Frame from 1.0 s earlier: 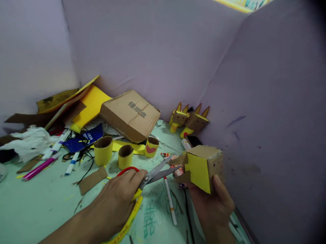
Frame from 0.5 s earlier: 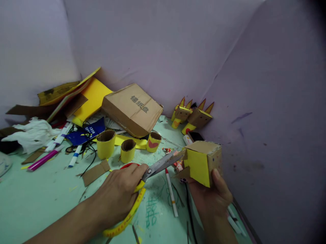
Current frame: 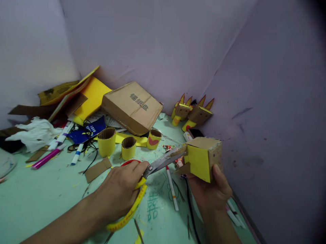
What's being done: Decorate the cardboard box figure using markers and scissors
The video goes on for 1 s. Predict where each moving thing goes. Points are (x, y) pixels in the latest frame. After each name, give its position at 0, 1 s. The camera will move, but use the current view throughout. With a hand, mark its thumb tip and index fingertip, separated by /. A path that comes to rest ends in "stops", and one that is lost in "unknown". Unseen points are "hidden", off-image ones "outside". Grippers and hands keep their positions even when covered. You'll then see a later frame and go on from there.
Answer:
cardboard box figure with yellow top and ears: (202, 159) (209, 156)
left hand: (140, 180)/(149, 174) (132, 181)/(147, 166)

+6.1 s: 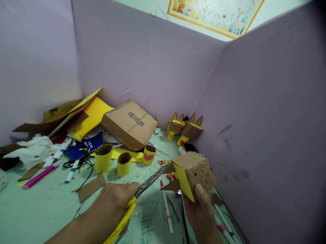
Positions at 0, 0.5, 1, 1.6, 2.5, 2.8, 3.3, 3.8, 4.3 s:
red and yellow handled scissors: hidden (131, 189) (135, 178) (141, 164) (143, 174) (142, 173) (142, 170) (140, 169) (25, 165)
cardboard box figure with yellow top and ears: (193, 176) (195, 174) (193, 175) (172, 172) (158, 198) (159, 197) (162, 199) (161, 203) (167, 186)
right hand: (193, 182)/(197, 164) (204, 174)/(194, 165) (203, 175)/(196, 162) (172, 183)/(168, 169) (173, 236)/(169, 243) (172, 170)/(171, 166) (168, 173)/(160, 170) (161, 227)/(162, 170) (165, 192)/(169, 169)

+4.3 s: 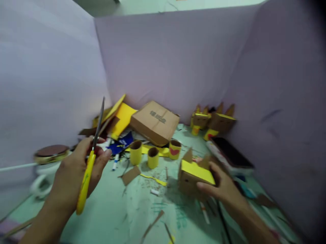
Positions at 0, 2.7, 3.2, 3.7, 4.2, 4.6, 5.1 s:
red and yellow handled scissors: (93, 153) (102, 160) stops
cardboard box figure with yellow top and ears: (196, 178) (180, 189) (182, 189) stops
white marker with red tip: (204, 212) (210, 154) (215, 167) (209, 176) (200, 168) (199, 169) (202, 168)
left hand: (111, 152)/(106, 148) (182, 198)/(168, 167) (186, 198)/(174, 166) (193, 203)/(181, 169) (189, 205)/(177, 169) (189, 205)/(177, 170) (189, 204)/(180, 171)
right hand: (195, 183)/(197, 162) (236, 158)/(224, 169) (199, 155)/(210, 168) (186, 167)/(186, 168) (182, 167)/(182, 174) (180, 169)/(179, 174) (183, 166)/(182, 172)

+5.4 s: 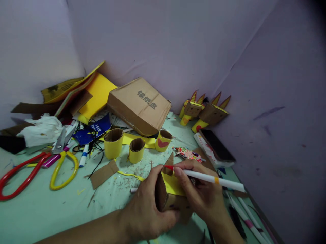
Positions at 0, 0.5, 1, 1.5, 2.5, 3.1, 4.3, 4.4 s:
white marker with red tip: (205, 177) (205, 177) (209, 177) (212, 177) (216, 177) (212, 175) (213, 177) (217, 176)
right hand: (175, 168)/(173, 173) (176, 168)/(174, 171) (178, 168)/(176, 174) (181, 167)/(179, 173) (185, 163)/(182, 171) (183, 164)/(181, 172) (184, 165)/(182, 174) (186, 163)/(183, 170)

